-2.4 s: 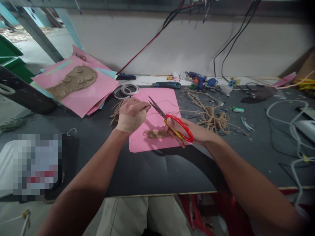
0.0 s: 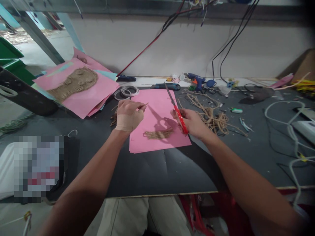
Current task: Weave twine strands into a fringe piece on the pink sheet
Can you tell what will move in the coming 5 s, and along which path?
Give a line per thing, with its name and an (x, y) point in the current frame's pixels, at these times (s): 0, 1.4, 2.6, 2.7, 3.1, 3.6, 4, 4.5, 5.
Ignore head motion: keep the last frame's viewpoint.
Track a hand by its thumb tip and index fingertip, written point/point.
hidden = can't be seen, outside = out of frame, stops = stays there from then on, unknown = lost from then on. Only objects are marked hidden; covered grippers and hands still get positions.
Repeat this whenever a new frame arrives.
scissors with red and yellow handles: (178, 112) (189, 97) (184, 109) stops
short brown twine strand: (143, 106) (134, 115) (161, 116) (161, 115) (157, 114) (156, 117) (155, 121) (156, 124) (157, 130)
left hand: (144, 106)/(145, 109) (113, 98)/(113, 95) (158, 116)/(162, 117) (155, 115)/(160, 115) (145, 117)/(146, 116) (135, 115)/(139, 113) (144, 118)/(145, 116) (147, 124)/(148, 125) (147, 131)/(148, 132)
right hand: (170, 113)/(178, 121) (190, 105)/(197, 100) (164, 118)/(162, 117) (167, 117)/(165, 117) (170, 116)/(169, 117) (169, 118)/(169, 118) (168, 121)/(168, 121) (168, 123)/(168, 124) (169, 130)/(167, 130)

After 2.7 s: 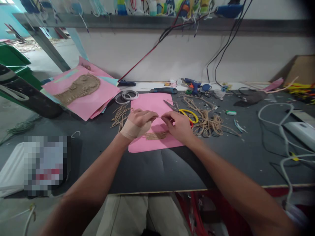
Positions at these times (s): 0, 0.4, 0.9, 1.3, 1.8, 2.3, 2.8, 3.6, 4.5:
short brown twine strand: (158, 117) (155, 116) (154, 119) (153, 122) (154, 125) (156, 131) stops
left hand: (152, 117)/(157, 117) (144, 119)/(145, 118) (134, 117)/(138, 115) (143, 119)/(143, 118) (145, 125)/(146, 126) (145, 132)/(146, 133) (143, 132)/(146, 134) (143, 133)/(145, 134) (152, 131)/(148, 132)
right hand: (164, 118)/(161, 119) (166, 118)/(166, 119) (166, 119)/(166, 120) (165, 122)/(165, 122) (165, 124)/(165, 125) (166, 131)/(164, 131) (166, 131)/(164, 131) (166, 132)/(163, 133) (167, 132)/(162, 133)

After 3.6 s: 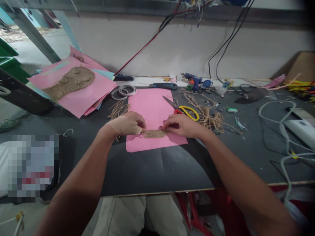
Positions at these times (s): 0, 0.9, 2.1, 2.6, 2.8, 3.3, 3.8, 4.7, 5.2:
left hand: (141, 131)/(144, 132) (151, 129)/(146, 130) (148, 130)/(146, 129) (145, 130)/(145, 127) (147, 128)/(146, 128) (143, 135)/(144, 132) (142, 134)/(143, 134) (138, 133)/(139, 132) unknown
right hand: (166, 130)/(162, 131) (166, 130)/(162, 131) (160, 130)/(163, 127) (161, 130)/(164, 127) (161, 129)/(164, 127) (161, 129)/(164, 128) (164, 132)/(165, 130) (167, 133)/(166, 131) (165, 122)/(168, 123)

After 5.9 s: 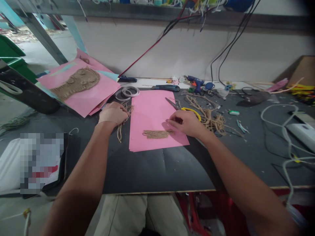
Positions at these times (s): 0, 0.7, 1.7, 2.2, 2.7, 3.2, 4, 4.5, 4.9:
short brown twine strand: (128, 113) (128, 103) (126, 99) (155, 114) (159, 118) (157, 123) (157, 129) stops
left hand: (127, 115)/(127, 115) (123, 107)/(126, 106) (125, 101)/(126, 98) (153, 117)/(155, 115) (157, 121)/(157, 119) (149, 125)/(150, 125) (147, 129)/(149, 130) stops
right hand: (169, 122)/(171, 123) (169, 121)/(171, 123) (169, 121)/(170, 123) (163, 123)/(161, 113) (164, 120)/(164, 120) (167, 124)/(167, 124) (169, 129)/(166, 129) stops

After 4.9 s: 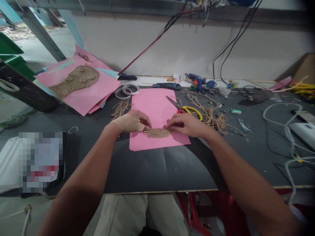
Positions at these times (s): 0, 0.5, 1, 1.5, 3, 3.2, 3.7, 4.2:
left hand: (147, 129)/(150, 129) (146, 129)/(149, 130) (145, 129)/(149, 130) (148, 129)/(150, 130) (153, 128)/(150, 128) stops

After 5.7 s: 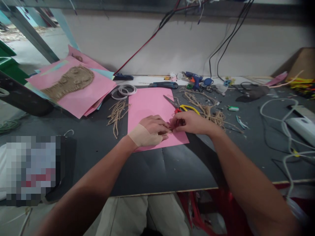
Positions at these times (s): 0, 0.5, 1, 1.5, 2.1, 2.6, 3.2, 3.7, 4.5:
left hand: (168, 137)/(171, 134) (168, 136)/(169, 133) (168, 136)/(168, 133) (168, 136)/(171, 133) (168, 136)/(172, 134) (168, 133)/(169, 133) (169, 134)/(171, 133) (166, 132)/(166, 133) (148, 133)/(147, 131)
right hand: (174, 130)/(172, 127) (173, 127)/(171, 127) (171, 127)/(171, 126) (172, 127)/(171, 127) (174, 128)/(172, 127) (175, 131)/(172, 131) (173, 127)/(172, 127) (170, 132)/(170, 131) (156, 142)/(150, 137)

